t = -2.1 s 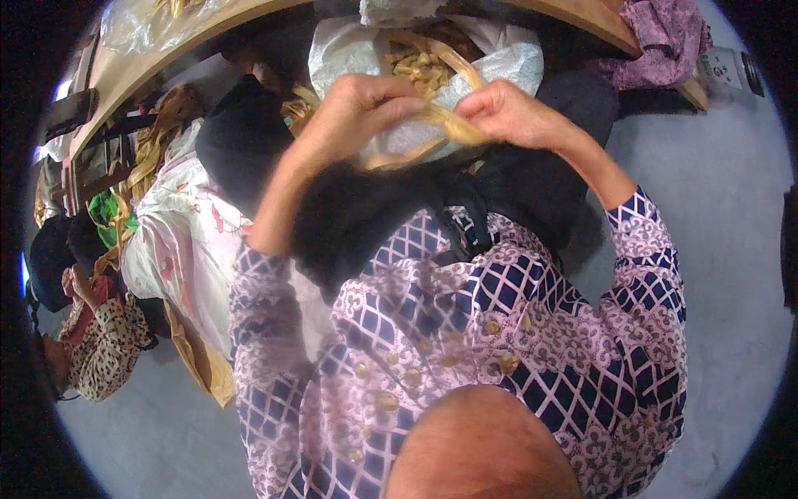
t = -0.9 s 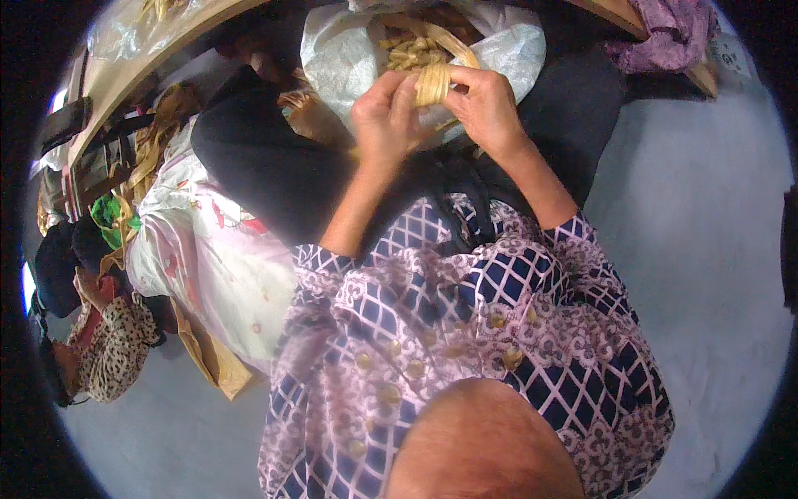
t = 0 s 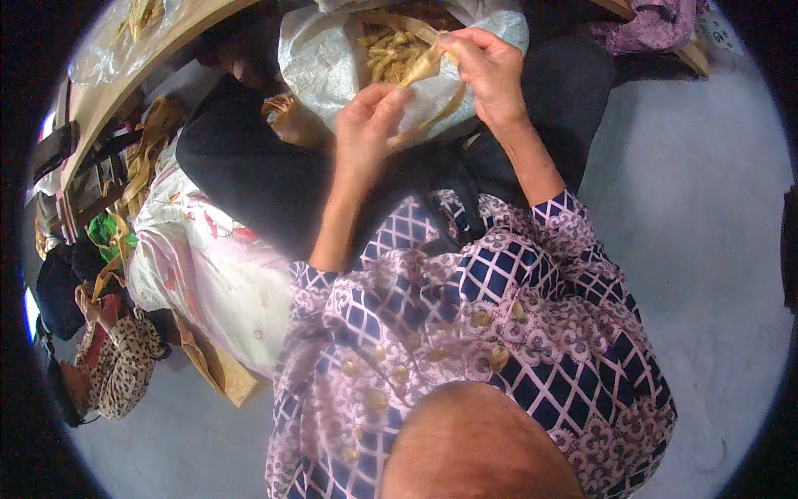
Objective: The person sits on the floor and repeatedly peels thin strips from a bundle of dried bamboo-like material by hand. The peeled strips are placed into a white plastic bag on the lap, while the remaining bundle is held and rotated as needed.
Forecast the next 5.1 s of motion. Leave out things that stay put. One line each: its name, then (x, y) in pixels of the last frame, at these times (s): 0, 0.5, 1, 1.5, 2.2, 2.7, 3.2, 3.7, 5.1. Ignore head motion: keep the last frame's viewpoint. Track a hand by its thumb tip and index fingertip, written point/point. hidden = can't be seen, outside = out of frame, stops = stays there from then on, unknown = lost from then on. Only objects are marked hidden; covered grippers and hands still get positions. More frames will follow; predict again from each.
long pale yellow strip: (418, 72) (406, 89) outside (328, 88) (441, 96) (420, 100) (424, 90) (415, 87) (401, 100)
knotted yellow strip piece: hidden (442, 54) outside (435, 1) hidden hidden hidden hidden hidden
left hand: (401, 90)/(409, 98) (383, 93)/(390, 115) outside (346, 53)/(339, 35) (424, 120)/(414, 120) (401, 106)/(407, 131) (426, 86)/(441, 91) (413, 89)/(403, 97) (396, 109)/(401, 118)
right hand: (445, 41)/(441, 44) (423, 67)/(436, 78) outside (430, 14)/outside (462, 68)/(461, 69) (401, 109)/(392, 99) (411, 93)/(392, 75) (427, 92)/(428, 88) (403, 91)/(396, 96)

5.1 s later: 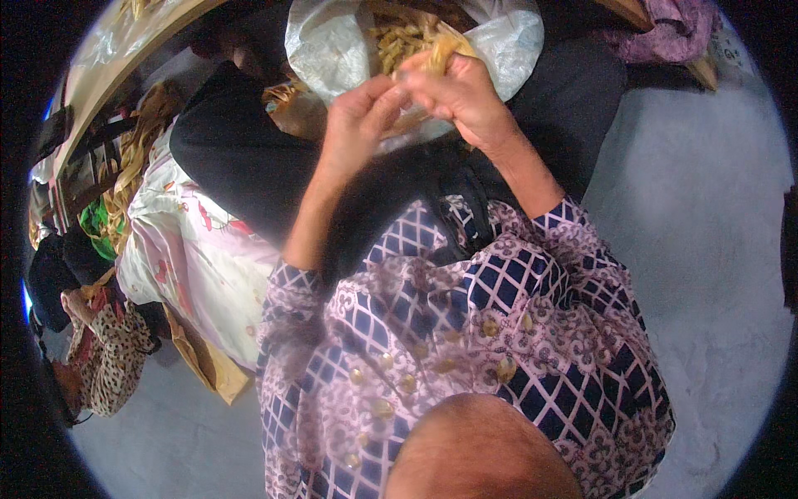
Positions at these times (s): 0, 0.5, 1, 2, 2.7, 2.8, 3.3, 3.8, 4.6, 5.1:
long pale yellow strip: (405, 82) outside outside (434, 90) (451, 119) (459, 98) (422, 104) (408, 66) (416, 70) (414, 93)
knotted yellow strip piece: (439, 60) outside outside hidden hidden hidden hidden hidden hidden hidden
left hand: (399, 92)/(404, 102) outside outside (405, 99)/(410, 90) (450, 75)/(438, 68) (429, 61)/(431, 64) (427, 106)/(452, 98) (386, 59)/(401, 62) (400, 88)/(410, 102) (391, 94)/(396, 118)
right hand: (408, 72)/(400, 78) outside outside (436, 72)/(450, 80) (449, 129)/(431, 144) (453, 126)/(417, 146) (422, 115)/(411, 93) (413, 79)/(412, 59) (444, 62)/(437, 50) (432, 66)/(444, 78)

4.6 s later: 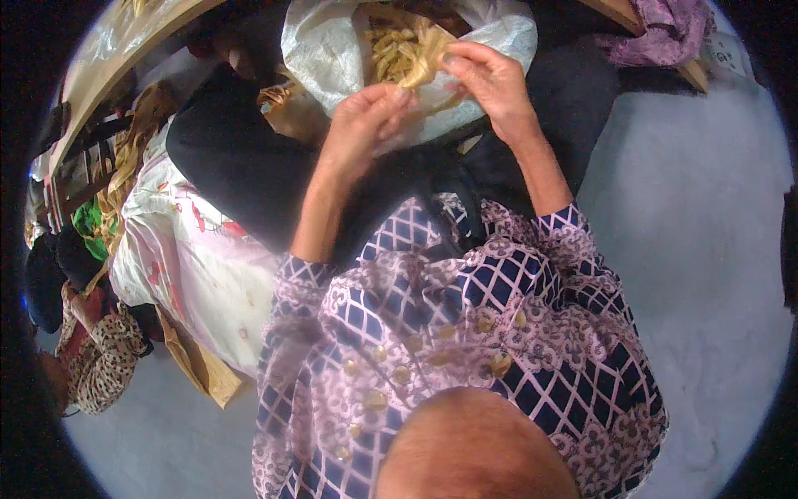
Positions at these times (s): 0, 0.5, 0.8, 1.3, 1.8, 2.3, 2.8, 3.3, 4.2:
long pale yellow strip: (418, 72) (416, 95) (391, 32) outside (426, 83) (449, 99) (369, 16) (431, 25) (415, 109)
knotted yellow strip piece: hidden (447, 73) outside outside hidden hidden hidden hidden hidden
left hand: (401, 90)/(410, 104) (391, 96)/(396, 120) (369, 39)/(371, 52) (311, 16)/(319, 12) (437, 92)/(424, 82) (438, 117)/(430, 111) (266, 74)/(277, 80) (423, 60)/(421, 42) (421, 100)/(427, 109)
right hand: (447, 65)/(439, 52) (434, 68)/(446, 80) (442, 3)/(441, 4) outside (428, 62)/(434, 71) (458, 73)/(459, 76) outside outside (395, 116)/(390, 103)

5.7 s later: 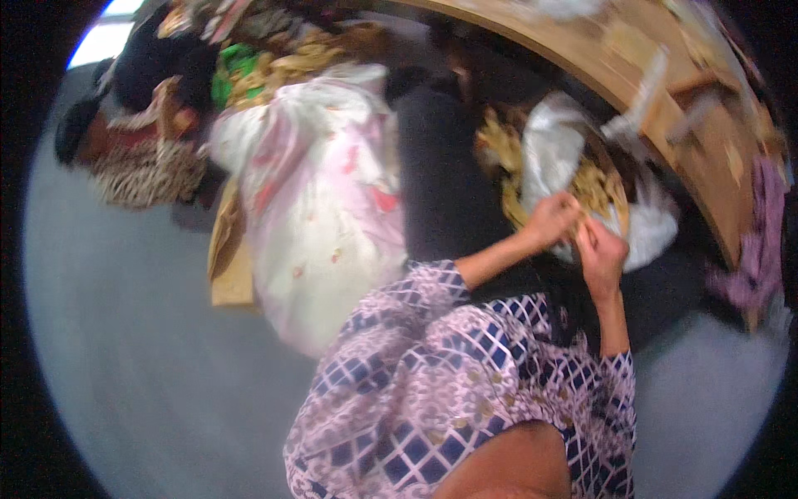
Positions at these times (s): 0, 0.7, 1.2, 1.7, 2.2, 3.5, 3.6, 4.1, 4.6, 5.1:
long pale yellow strip: (581, 225) (596, 210) (596, 214) (586, 221) (639, 145) (599, 194) (599, 208) (631, 248) (591, 240) (599, 202)
knotted yellow strip piece: hidden hidden hidden (619, 219) (687, 162) hidden hidden hidden hidden hidden
left hand: (576, 208)/(577, 209) (577, 211)/(574, 221) (581, 216)/(574, 232) (580, 215)/(573, 228) (625, 140)/(617, 145) (593, 207)/(603, 200) (592, 222)/(601, 219) (636, 231)/(625, 228) (596, 239)/(603, 247) (586, 187)/(593, 195)
right hand: (584, 225)/(588, 223) (624, 203)/(620, 200) (611, 209)/(600, 203) (597, 219)/(590, 216) (680, 166)/(671, 156) (622, 180)/(613, 181) (608, 200)/(599, 210) (623, 270)/(598, 257) (589, 242)/(590, 222) (596, 210)/(606, 197)

